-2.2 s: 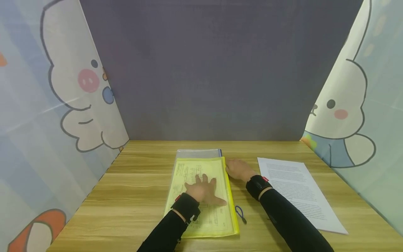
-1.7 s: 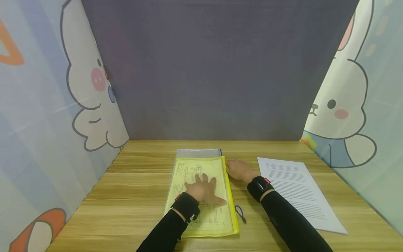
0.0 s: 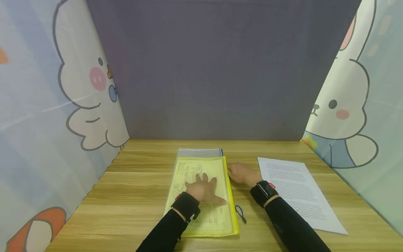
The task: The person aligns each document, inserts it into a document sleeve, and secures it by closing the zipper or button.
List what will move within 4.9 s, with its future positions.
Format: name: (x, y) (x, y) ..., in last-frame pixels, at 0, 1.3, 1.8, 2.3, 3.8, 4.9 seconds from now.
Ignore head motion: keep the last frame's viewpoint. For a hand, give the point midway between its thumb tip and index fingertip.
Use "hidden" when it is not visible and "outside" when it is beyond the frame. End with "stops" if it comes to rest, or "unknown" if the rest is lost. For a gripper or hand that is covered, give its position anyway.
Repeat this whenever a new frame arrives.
right hand: (227, 174) (230, 180) (229, 181) (228, 180) (227, 183) unknown

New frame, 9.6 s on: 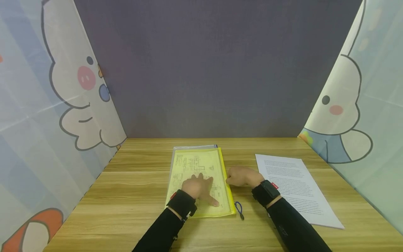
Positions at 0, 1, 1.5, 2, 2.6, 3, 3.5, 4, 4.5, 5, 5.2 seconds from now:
yellow zipper sleeve with document: (199, 180) (199, 180) (199, 179) (200, 180) (199, 178) (197, 174) (197, 170) stops
left hand: (215, 195) (215, 195) (215, 195) (215, 195) (216, 192) (212, 186) (210, 183) (210, 182) (213, 184) (212, 193) (212, 193)
right hand: (232, 186) (231, 190) (231, 193) (235, 194) (234, 189) (230, 184) (228, 180) stops

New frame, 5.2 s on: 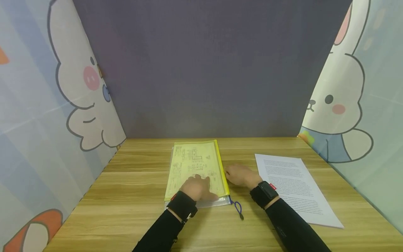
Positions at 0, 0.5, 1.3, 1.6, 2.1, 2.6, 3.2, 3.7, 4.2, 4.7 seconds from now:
right hand: (227, 179) (226, 178) (227, 179) (228, 181) (229, 184) (229, 187) (232, 190) (235, 192) (237, 195) (237, 197)

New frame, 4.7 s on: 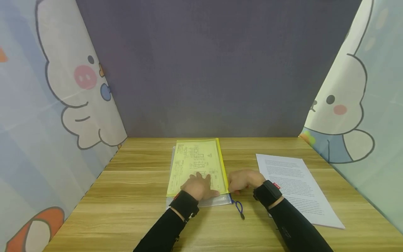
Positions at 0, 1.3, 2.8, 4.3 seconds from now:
left hand: (214, 188) (214, 188) (204, 181) (173, 177)
right hand: (238, 196) (235, 199) (225, 188) (227, 187)

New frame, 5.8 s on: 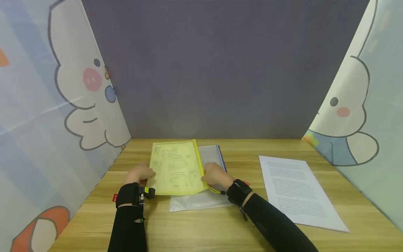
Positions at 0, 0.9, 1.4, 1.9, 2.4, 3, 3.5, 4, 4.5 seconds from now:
yellow zipper sleeve with document: (176, 167) (159, 166) stops
clear sleeve with blue zipper: (200, 176) (200, 176) (200, 176) (200, 176) (200, 176) (197, 177) (202, 176) (220, 178) (222, 179)
left hand: (150, 177) (125, 176) (138, 174) (163, 171) (179, 175) (178, 181) (178, 180) (177, 177) (181, 177)
right hand: (204, 183) (183, 185) (178, 185) (196, 177) (219, 172) (218, 171) (223, 169) (241, 173) (243, 175)

